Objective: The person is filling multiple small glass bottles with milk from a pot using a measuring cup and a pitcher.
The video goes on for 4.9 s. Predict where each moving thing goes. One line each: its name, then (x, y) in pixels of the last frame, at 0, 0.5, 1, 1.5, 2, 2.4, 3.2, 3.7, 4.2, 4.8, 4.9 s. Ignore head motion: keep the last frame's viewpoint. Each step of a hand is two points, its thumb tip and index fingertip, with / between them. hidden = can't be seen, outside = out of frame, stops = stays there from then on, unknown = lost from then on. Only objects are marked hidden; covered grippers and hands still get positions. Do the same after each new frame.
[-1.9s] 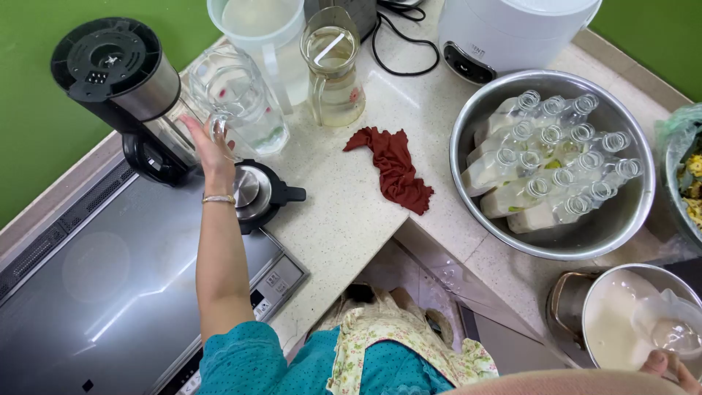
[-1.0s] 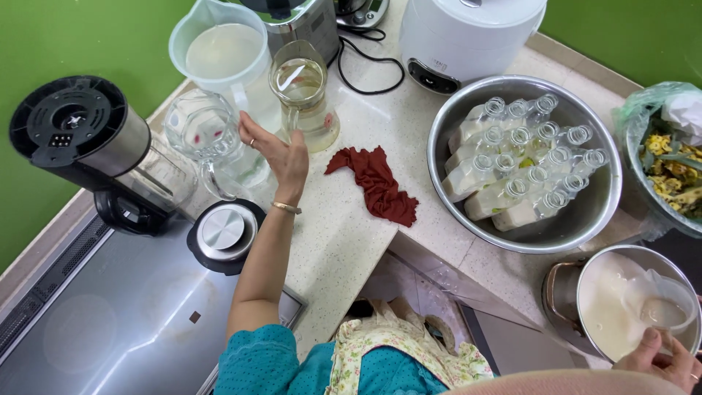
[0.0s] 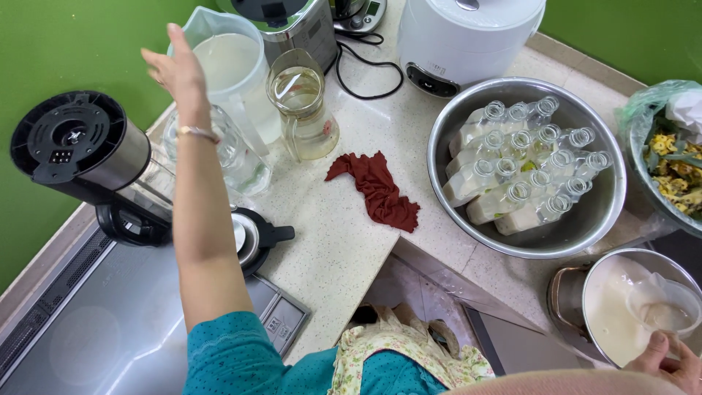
large translucent plastic pitcher: (233, 77) (233, 77) (233, 77) (233, 77) (233, 77) (226, 87) (269, 181) (353, 242) (490, 320) (524, 325) (526, 326)
glass carafe of yellowish liquid: (302, 109) (307, 102) (319, 102) (316, 118) stops
clear glass water jug: (230, 154) (230, 154) (230, 154) (213, 151) (178, 165) stops
small clear measuring cup: (664, 306) (663, 306) (660, 307) (654, 296) (659, 299) (653, 303) (609, 297) (607, 305) (595, 320) (571, 313) (571, 313)
left hand: (171, 31)/(153, 44) (327, 116)/(293, 111) (350, 110)/(310, 111) (281, 164)/(259, 148) (258, 150)/(229, 140) (249, 104)/(254, 113) (255, 222)/(257, 234) (294, 287)/(289, 295) (403, 336)/(400, 321) (444, 336)/(426, 339) (446, 338)/(426, 339)
right hand: (656, 344)/(668, 344) (653, 348)/(662, 350) (650, 344)/(659, 346) (641, 321)/(651, 322) (654, 337)/(663, 338) (647, 344)/(655, 342) (606, 330)/(622, 338) (609, 342)/(626, 347) (606, 363)/(614, 361) (589, 353)/(587, 354) (586, 351)/(584, 352)

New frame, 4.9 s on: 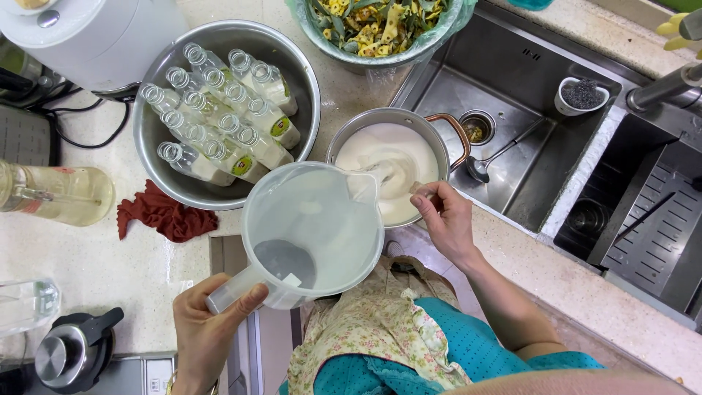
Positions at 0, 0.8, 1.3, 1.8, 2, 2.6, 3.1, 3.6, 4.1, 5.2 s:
large translucent plastic pitcher: (310, 233) (310, 235) (309, 237) (308, 235) (314, 236) (314, 238) (312, 238) (310, 239) (188, 273) outside
small clear measuring cup: (388, 176) (390, 174) (393, 162) (417, 136) (386, 176) (384, 180) (383, 180) (389, 179) (398, 163) (401, 170)
left hand: (262, 290)/(256, 301) (260, 292)/(255, 306) (258, 297)/(257, 305) (259, 290)/(257, 302) (268, 286)/(260, 304) (270, 283)/(264, 296) (268, 285)/(261, 297) (263, 289)/(259, 301) (179, 333)/(178, 348) outside
right hand: (413, 198)/(418, 197) (416, 199)/(417, 198) (413, 187)/(426, 179) (426, 179)/(430, 174) (406, 200)/(414, 196) (406, 201)/(410, 202) (407, 200)/(412, 202) (415, 199)/(415, 201) (420, 175)/(429, 167) (403, 187)/(418, 184)

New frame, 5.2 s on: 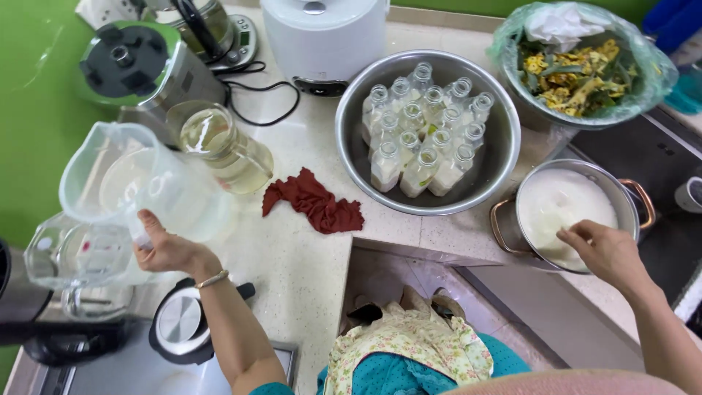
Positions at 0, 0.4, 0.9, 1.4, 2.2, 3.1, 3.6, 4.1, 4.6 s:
large translucent plastic pitcher: (143, 189) (179, 178) (287, 194) stops
small clear measuring cup: (557, 219) (574, 202) (584, 201) (578, 220) (594, 215) (608, 201) (598, 222) (601, 219) outside
small glass bottle: (385, 167) (385, 167) (385, 167) (385, 167) (393, 172) (476, 171) (576, 199) (598, 200) (623, 210)
left hand: (139, 211)/(160, 233) (140, 202)/(156, 218) (267, 217)/(230, 222) (423, 221)/(399, 203) (401, 185)/(381, 154) (476, 189)/(450, 150) (568, 227)/(558, 174) (589, 226)/(578, 175) (613, 239)/(611, 189)
right hand: (562, 236)/(570, 236) (571, 222)/(583, 215) (585, 241)/(590, 232) (594, 238)/(598, 230) (618, 254)/(605, 244) (614, 233)/(624, 220) (591, 254)/(594, 242) (646, 242)/(639, 238) outside

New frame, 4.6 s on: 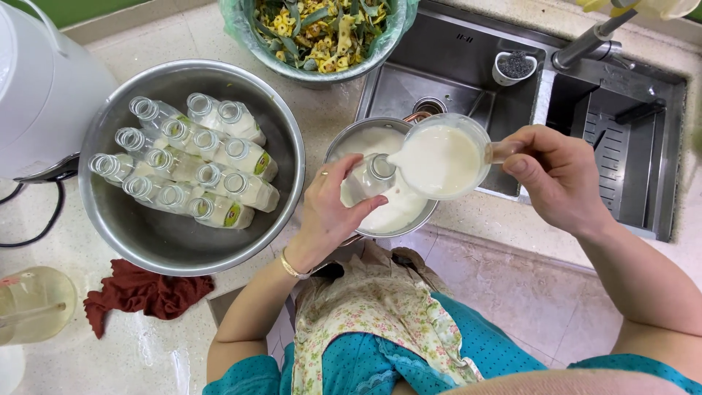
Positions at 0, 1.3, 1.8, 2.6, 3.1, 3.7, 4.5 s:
small clear measuring cup: (443, 157) (458, 168) (460, 169) (448, 162) (402, 171) (391, 176) (398, 165)
small glass bottle: (370, 178) (384, 183) (387, 185) (373, 184) (127, 257) (176, 228) (169, 224)
small glass bottle: (117, 170) (117, 170) (117, 170) (117, 170) (117, 170) (117, 170) (95, 153)
left hand: (383, 203)/(358, 157) (398, 208)/(377, 162) (400, 211)/(379, 165) (386, 208)/(359, 163) (164, 257)/(113, 236) (194, 229)/(155, 222) (106, 159)/(67, 138)
right hand: (509, 162)/(502, 153) (511, 174)/(514, 156) (508, 178)/(511, 158) (509, 165)/(507, 147) (437, 172)/(436, 168) (401, 193)/(405, 179) (439, 169)/(434, 165)

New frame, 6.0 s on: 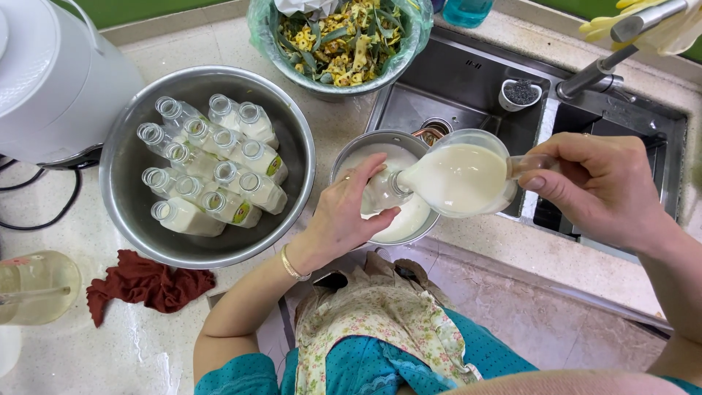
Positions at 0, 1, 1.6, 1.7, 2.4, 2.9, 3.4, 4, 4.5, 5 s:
small clear measuring cup: (465, 174) (458, 184) (462, 182) (459, 178) (393, 190) (386, 196) (398, 192) (413, 184) (452, 152) (462, 164)
small glass bottle: (384, 190) (388, 194) (392, 195) (386, 192) (44, 138) (142, 157) (148, 150) (161, 137) stops
small glass bottle: (161, 142) (161, 142) (161, 142) (161, 142) (161, 142) (161, 142) (162, 135) (95, 97) (332, 163) (396, 168)
left hand: (395, 211)/(380, 155) (394, 218)/(382, 164) (396, 217)/(384, 165) (391, 215)/(376, 162) (61, 145)/outside (145, 165)/(122, 135) (174, 137)/(155, 125) (100, 86)/(61, 59) (339, 158)/(312, 105) (401, 185)/(398, 133)
right hand: (525, 179)/(526, 164) (504, 194)/(516, 175) (509, 194)/(520, 176) (518, 184)/(520, 163) (403, 208)/(408, 194) (403, 207)/(406, 197) (431, 200)/(432, 194) (449, 191)/(448, 187) (519, 156)/(510, 154) (515, 168)/(522, 161)

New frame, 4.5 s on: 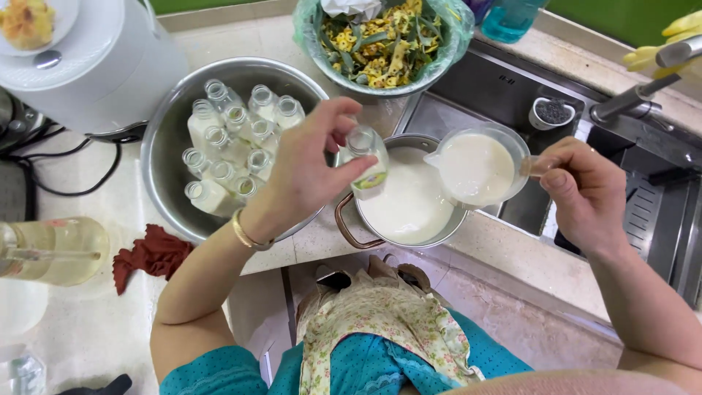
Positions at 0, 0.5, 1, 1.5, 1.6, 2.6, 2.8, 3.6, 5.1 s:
small clear measuring cup: (480, 166) (490, 178) (493, 184) (493, 186) (494, 186) (432, 192) (421, 197) (417, 197) (431, 192)
small glass bottle: (366, 161) (424, 174) (427, 179) (426, 183) (427, 183) (213, 81) (123, 92) (199, 137) (191, 129)
small glass bottle: (225, 100) (225, 100) (225, 100) (225, 100) (225, 100) (225, 100) (225, 100) (225, 100) (254, 68)
left hand: (371, 159)/(351, 106) (426, 193)/(429, 141) (429, 198)/(435, 142) (431, 201)/(436, 145) (431, 201)/(438, 146) (212, 78)/(160, 27) (119, 75)/(72, 44) (203, 136)/(186, 120) (266, 73)/(257, 48)
right hand: (549, 175)/(539, 173) (544, 186)/(551, 180) (544, 191)/(551, 180) (539, 196)/(548, 184) (539, 196)/(549, 183) (466, 196)/(468, 191) (434, 213)/(443, 204) (427, 218)/(434, 206) (465, 204)/(465, 202)

